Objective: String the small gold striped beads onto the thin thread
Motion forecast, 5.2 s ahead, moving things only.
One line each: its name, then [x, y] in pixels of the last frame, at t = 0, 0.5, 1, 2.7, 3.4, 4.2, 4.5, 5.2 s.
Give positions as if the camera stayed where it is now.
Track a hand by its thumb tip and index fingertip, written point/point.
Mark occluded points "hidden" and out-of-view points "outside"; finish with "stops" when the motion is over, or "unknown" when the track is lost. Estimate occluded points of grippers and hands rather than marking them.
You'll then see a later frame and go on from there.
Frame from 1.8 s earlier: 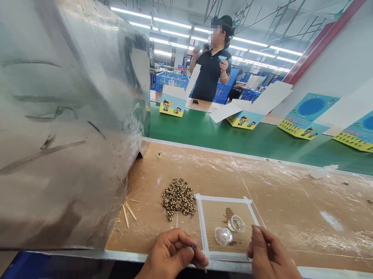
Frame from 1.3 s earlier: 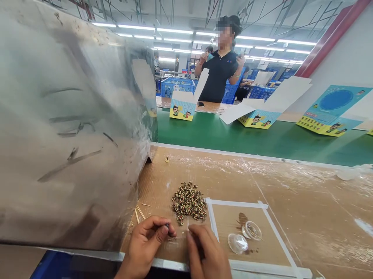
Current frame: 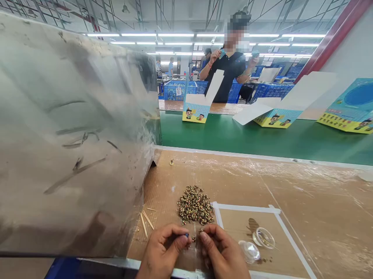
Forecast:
small blue piece: [187, 235] [196, 238] [196, 240] [195, 243] [195, 245] [196, 249] stops
small gold striped bead: [202, 230] [201, 236] [199, 237] [199, 243] [199, 244] [198, 248] stops
left hand: [188, 234]/[188, 236] [196, 237]/[198, 242] [195, 239]/[198, 246] [193, 242]/[197, 245] [194, 249]/[197, 245] [193, 249]/[194, 257] [193, 250]/[194, 260] [194, 249]/[195, 260]
right hand: [201, 232]/[200, 240] [204, 235]/[201, 242] [203, 238]/[199, 247] [208, 243]/[201, 236] [204, 244]/[197, 248] [203, 250]/[197, 258] [204, 251]/[196, 259] [208, 255]/[195, 260]

